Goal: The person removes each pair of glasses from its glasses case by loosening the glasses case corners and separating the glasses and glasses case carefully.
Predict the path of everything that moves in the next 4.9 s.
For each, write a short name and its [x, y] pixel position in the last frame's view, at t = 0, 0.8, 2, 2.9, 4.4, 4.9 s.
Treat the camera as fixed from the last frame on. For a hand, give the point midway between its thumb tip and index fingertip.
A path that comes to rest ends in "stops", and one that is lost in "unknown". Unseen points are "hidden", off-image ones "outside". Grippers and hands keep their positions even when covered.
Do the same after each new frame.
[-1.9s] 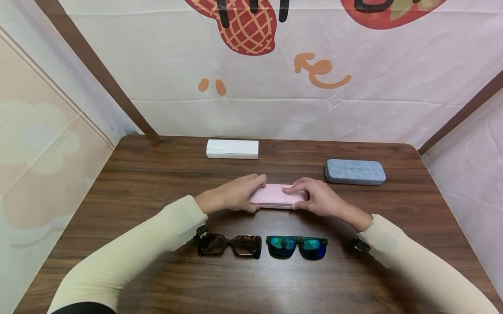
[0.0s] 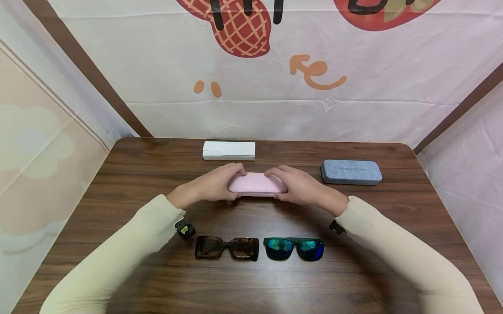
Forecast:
pink glasses case: [257, 184] [234, 176] [227, 177] stops
left hand: [232, 185] [213, 176] [205, 177] [205, 177] [235, 153] [256, 152]
right hand: [259, 185] [238, 177] [230, 178] [229, 178] [259, 164] [286, 163]

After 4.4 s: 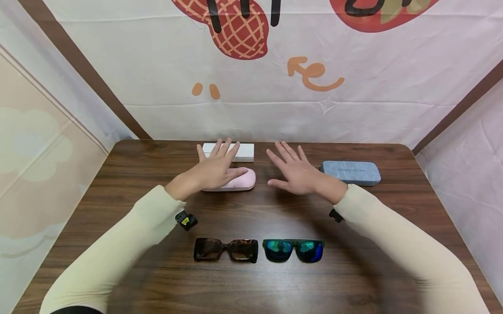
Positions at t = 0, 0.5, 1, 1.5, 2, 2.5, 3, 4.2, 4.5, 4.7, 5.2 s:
blue-grey glasses case: [351, 173] [351, 173] [351, 173] [351, 173] [351, 173] [346, 172] [346, 174] [345, 175] [341, 177] [337, 178] [328, 184]
left hand: [234, 155] [254, 154] [278, 156] [303, 161] [322, 165] [322, 172] [321, 173] [315, 175] [311, 177] [308, 178] [298, 182]
right hand: [258, 165] [284, 164] [309, 162] [330, 162] [346, 167] [346, 171] [348, 173] [344, 174] [340, 175] [337, 176] [328, 182]

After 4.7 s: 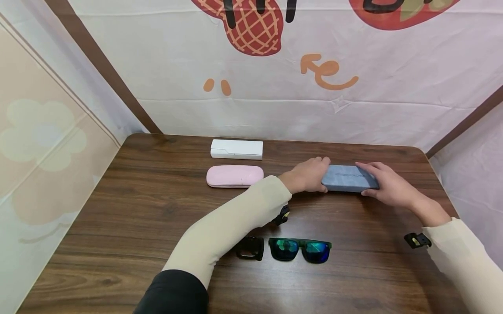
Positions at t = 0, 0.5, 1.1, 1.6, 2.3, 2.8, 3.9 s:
blue-grey glasses case: [349, 179] [339, 184] [318, 193] [300, 201] [293, 206] stops
left hand: [318, 178] [308, 182] [287, 191] [268, 198] [262, 205] stops
right hand: [348, 178] [338, 183] [320, 194] [302, 200] [294, 207] [293, 207] [296, 198]

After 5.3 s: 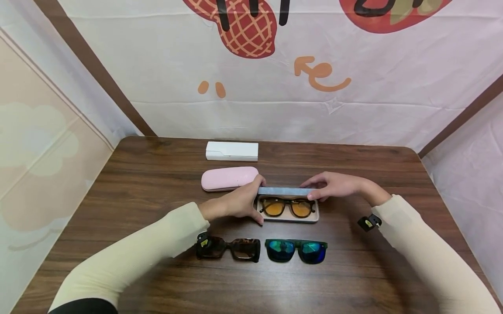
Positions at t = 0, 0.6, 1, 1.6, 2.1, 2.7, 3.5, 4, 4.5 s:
right hand: [293, 191] [295, 189] [294, 183] [290, 193] [282, 212] [282, 216] [277, 209] stops

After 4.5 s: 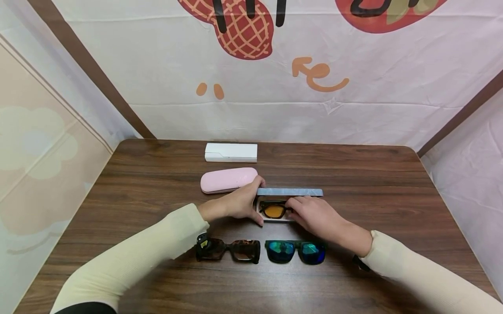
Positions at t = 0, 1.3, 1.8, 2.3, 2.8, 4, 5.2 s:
orange-lens glasses: [282, 209] [294, 213] [316, 223] [346, 239] [361, 250] [363, 254] [363, 254]
right hand: [276, 213] [287, 212] [313, 221] [342, 236] [355, 246] [356, 250] [339, 226]

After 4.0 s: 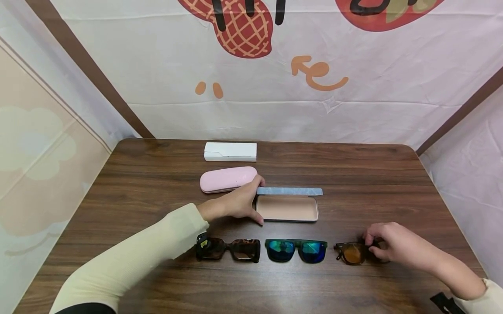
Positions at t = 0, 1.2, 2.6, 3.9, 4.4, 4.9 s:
blue-grey glasses case: [288, 204] [288, 204] [287, 206] [289, 208] [276, 209] [255, 209]
left hand: [255, 204] [256, 203] [260, 189] [258, 207] [246, 209] [226, 210]
right hand: [356, 249] [339, 225] [300, 192] [296, 207] [283, 207] [264, 206]

